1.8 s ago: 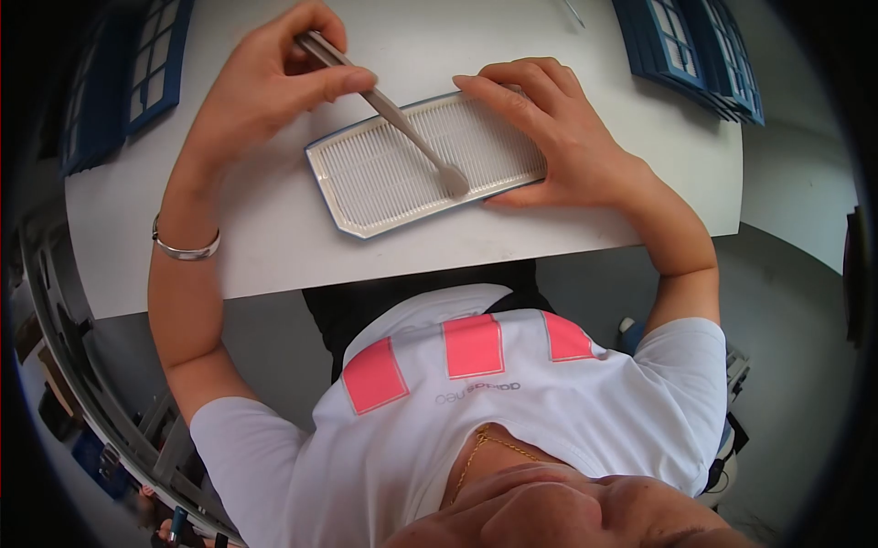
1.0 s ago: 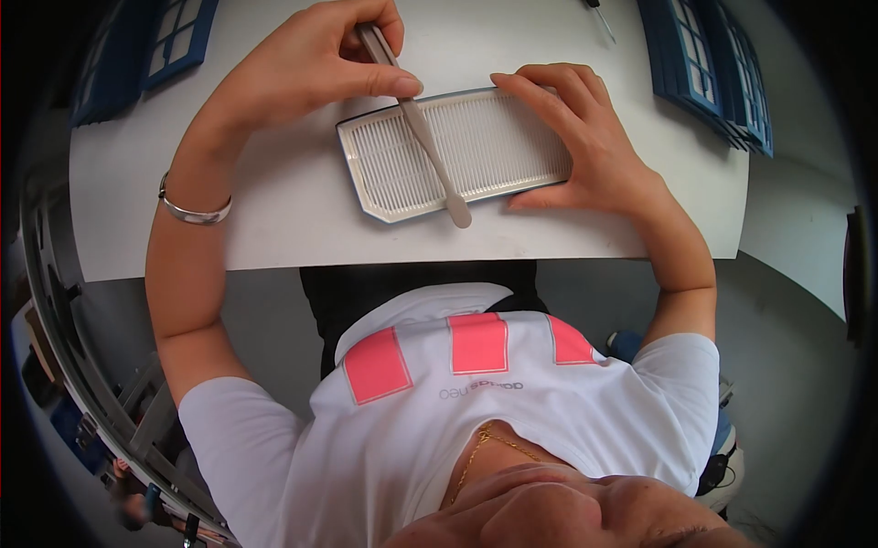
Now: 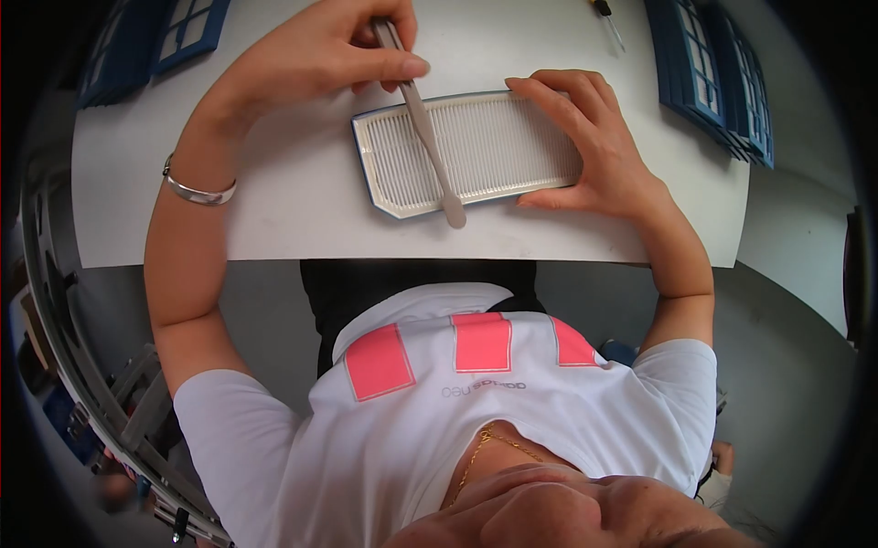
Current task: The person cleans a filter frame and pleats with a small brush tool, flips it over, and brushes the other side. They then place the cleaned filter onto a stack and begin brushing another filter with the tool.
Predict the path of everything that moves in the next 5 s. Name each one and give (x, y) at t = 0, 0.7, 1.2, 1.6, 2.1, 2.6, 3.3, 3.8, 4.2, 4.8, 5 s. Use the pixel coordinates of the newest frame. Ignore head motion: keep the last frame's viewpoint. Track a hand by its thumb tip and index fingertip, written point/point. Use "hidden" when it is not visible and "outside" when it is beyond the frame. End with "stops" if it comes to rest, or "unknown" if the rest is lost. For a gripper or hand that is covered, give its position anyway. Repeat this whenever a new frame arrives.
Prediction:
gray toothbrush: (420, 119) (405, 126) (391, 114) (377, 100) (390, 123) (368, 67) (363, 56) (370, 73) (373, 65) (367, 66) (348, 39)
blue-framed pleated filter: (469, 151) (469, 160) (472, 150) (472, 146) (472, 153) (479, 133) (477, 144) (476, 143) (479, 141) stops
left hand: (422, 66)/(394, 51) (413, 81)/(389, 63) (397, 71)/(372, 58) (390, 50)/(361, 43) (395, 82)/(373, 67) (375, 13)/(355, 3) outside (378, 30)/(369, 24) (372, 15)/(367, 6) (367, 16)/(367, 5) outside

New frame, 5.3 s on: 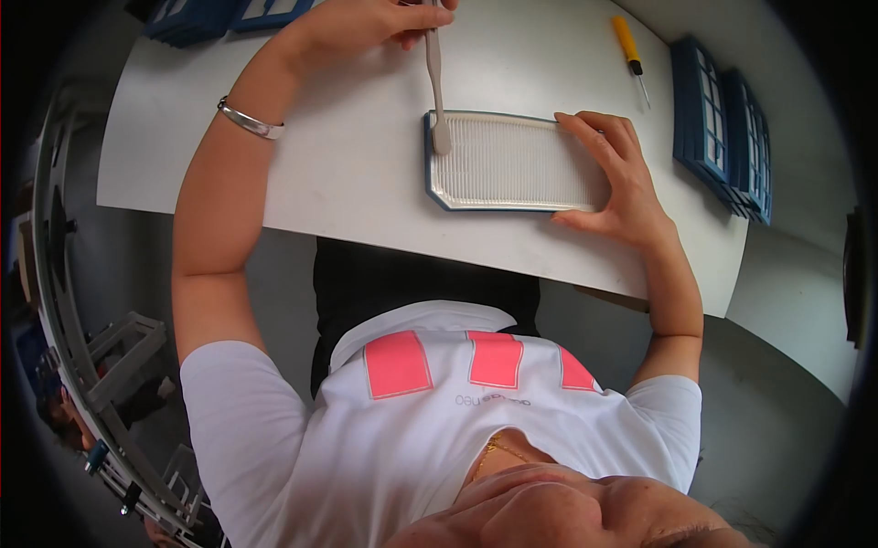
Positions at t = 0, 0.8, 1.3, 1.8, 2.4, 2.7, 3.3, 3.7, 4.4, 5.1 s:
gray toothbrush: (434, 58) (447, 48) (473, 70) (482, 73) (537, 73) (515, 64) (458, 47) (350, 117) (337, 91) (173, 117)
blue-framed pleated filter: (519, 162) (519, 163) (521, 149) (528, 159) (528, 159) (528, 159) (521, 209) (645, 291) (561, 188) outside
left hand: (455, 27)/(449, 22) (464, 8)/(460, 6) (487, 20)/(468, 9) (500, 23)/(486, 7) (532, 109)/(518, 80) (525, 89)/(506, 85) (485, 46)/(470, 57) (372, 100)/(368, 135) (372, 119)/(386, 136) (197, 128)/(219, 128)
right hand: (554, 214)/(561, 119) (552, 219)/(560, 122) (551, 196)/(567, 105) (481, 52)/(485, 67) (545, 63)/(538, 59) (532, 103)/(547, 69) (535, 270)/(593, 207) (671, 352)/(621, 304) (562, 246)/(531, 192) outside

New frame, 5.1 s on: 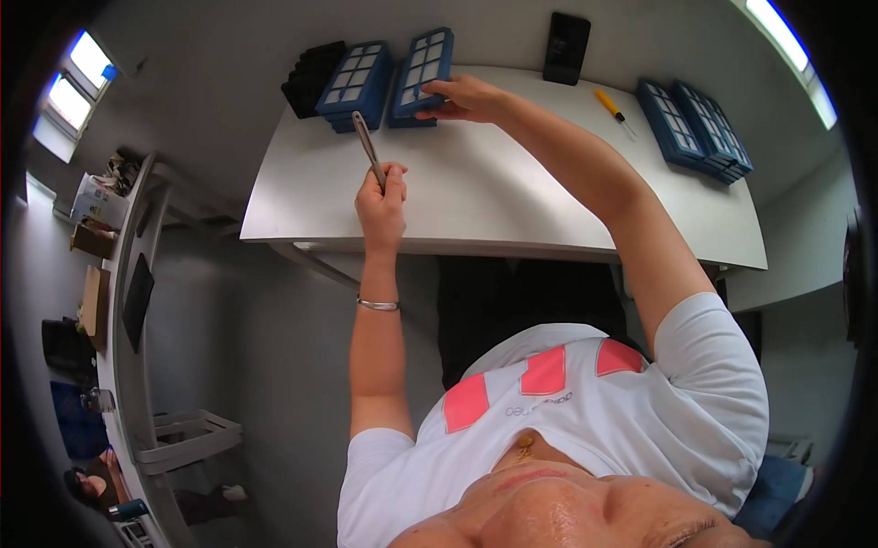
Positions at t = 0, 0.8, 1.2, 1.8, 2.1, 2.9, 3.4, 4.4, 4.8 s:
gray toothbrush: (373, 158) (372, 159) (372, 159) (372, 160) (373, 174) (372, 175) (476, 117) (531, 111) (512, 107)
blue-framed pleated filter: (672, 119) (672, 119) (672, 119) (672, 119) (672, 119) (668, 119) (610, 166) (583, 164) (579, 164)
right hand: (421, 88)/(421, 96) (411, 98)/(424, 97) (420, 122)/(428, 80) (415, 125)/(422, 93) (430, 118)/(448, 73) (669, 121)/(671, 103) (625, 147)/(616, 141) (617, 191)/(595, 137) (613, 192)/(599, 137)

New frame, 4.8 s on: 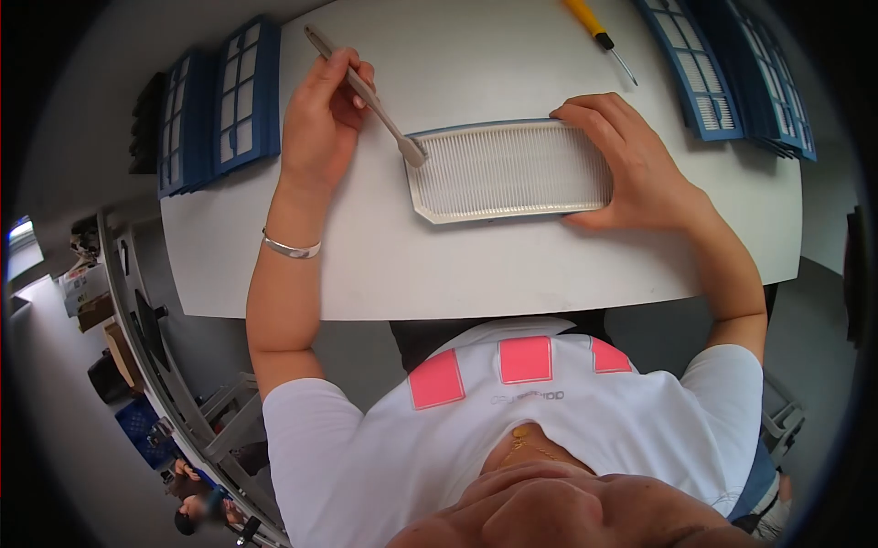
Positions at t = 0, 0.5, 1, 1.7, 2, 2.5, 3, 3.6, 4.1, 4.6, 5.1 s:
gray toothbrush: (366, 95) (385, 100) (401, 106) (407, 120) (408, 123) (434, 134) (420, 138) (420, 139) (420, 139) (434, 148) (438, 146)
blue-framed pleated filter: (510, 170) (508, 189) (506, 203) (517, 216) (531, 222) (531, 220) (532, 213) (534, 206) (536, 203) (536, 200) (540, 193)
left hand: (334, 53)/(357, 60) (362, 69)/(349, 31) (389, 80)/(353, 38) (410, 93)/(350, 24) (398, 89)/(338, 29) (447, 109)/(410, 36) (421, 109)/(377, 30) unknown
right hand: (576, 209)/(554, 113) (588, 200)/(567, 174) (556, 247)/(517, 152) (550, 261)/(514, 165) (558, 262)/(517, 174) (558, 264)/(515, 177) (557, 248)/(519, 163) (555, 250)/(523, 152) (560, 237)/(526, 151) (559, 233)/(528, 148) (560, 228)/(536, 143)

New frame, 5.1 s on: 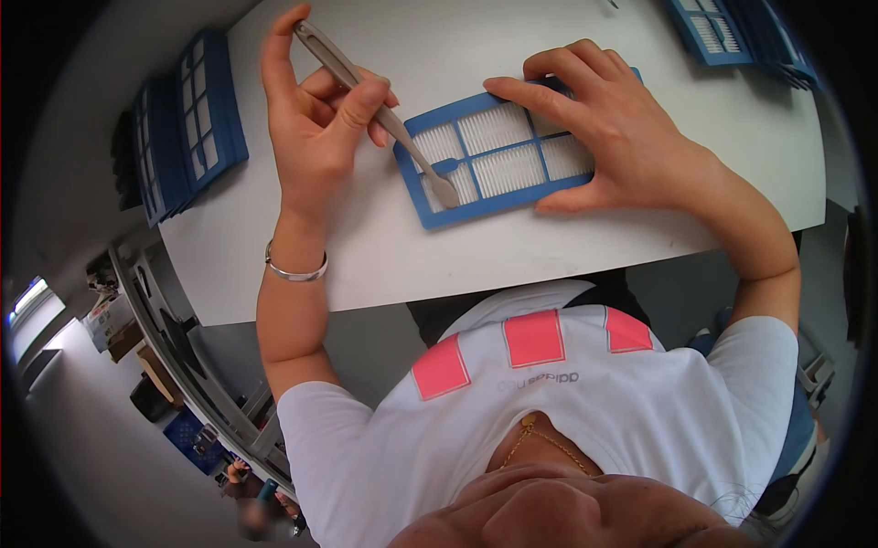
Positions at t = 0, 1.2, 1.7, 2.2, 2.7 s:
gray toothbrush: (384, 116) (417, 118) (404, 106) (413, 107) (365, 92)
blue-framed pleated filter: (519, 145) (521, 148) (522, 158) (520, 169) (515, 169)
left hand: (377, 83)/(315, 14) (397, 73)/(340, 8) (395, 64)/(343, 5) (403, 64)/(354, 10) (346, 53)/(299, 18)
right hand: (553, 182)/(501, 89) (557, 194)/(494, 93) (557, 205)/(494, 112) (557, 216)/(492, 124) (554, 204)/(504, 115)

